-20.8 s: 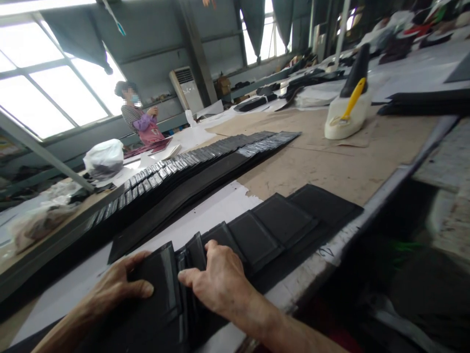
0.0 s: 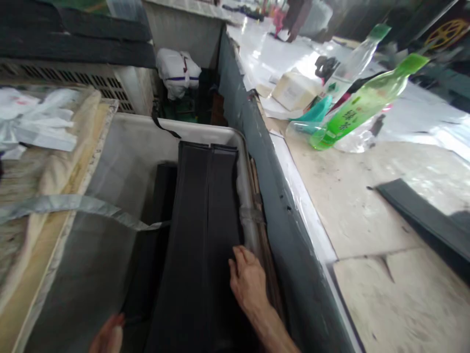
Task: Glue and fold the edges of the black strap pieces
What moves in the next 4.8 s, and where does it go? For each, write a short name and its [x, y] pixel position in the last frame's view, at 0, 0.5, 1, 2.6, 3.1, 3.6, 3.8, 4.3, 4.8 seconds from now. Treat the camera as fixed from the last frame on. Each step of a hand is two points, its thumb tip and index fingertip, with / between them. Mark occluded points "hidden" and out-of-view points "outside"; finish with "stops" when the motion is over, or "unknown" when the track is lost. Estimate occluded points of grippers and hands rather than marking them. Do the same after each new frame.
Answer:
light gray fabric strip: [92, 206] [92, 206] [108, 201] [169, 256] [198, 246] [209, 267] [212, 253] [188, 220] [185, 224]
right hand: [235, 259]/[232, 248] [251, 213]/[250, 213] [247, 213]/[248, 214] [234, 255]/[217, 244] [237, 270]/[240, 290] [220, 224]/[219, 240] [228, 216]/[222, 220] [227, 220]/[228, 223] unknown

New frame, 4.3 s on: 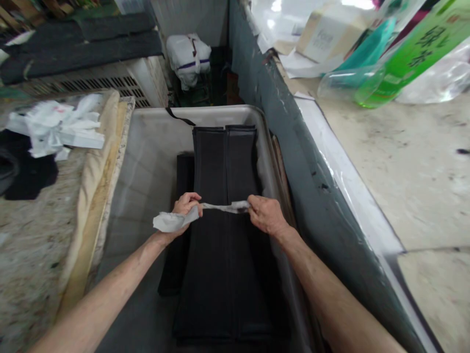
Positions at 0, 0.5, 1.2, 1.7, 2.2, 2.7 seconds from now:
light gray fabric strip: [209, 207] [208, 211] [210, 208] [231, 217] [229, 205] [226, 206]
left hand: [198, 209]/[199, 216] [194, 211]/[189, 222] [203, 213]/[199, 202] [228, 211]/[233, 209] [228, 192]/[229, 202] [224, 195]/[227, 199]

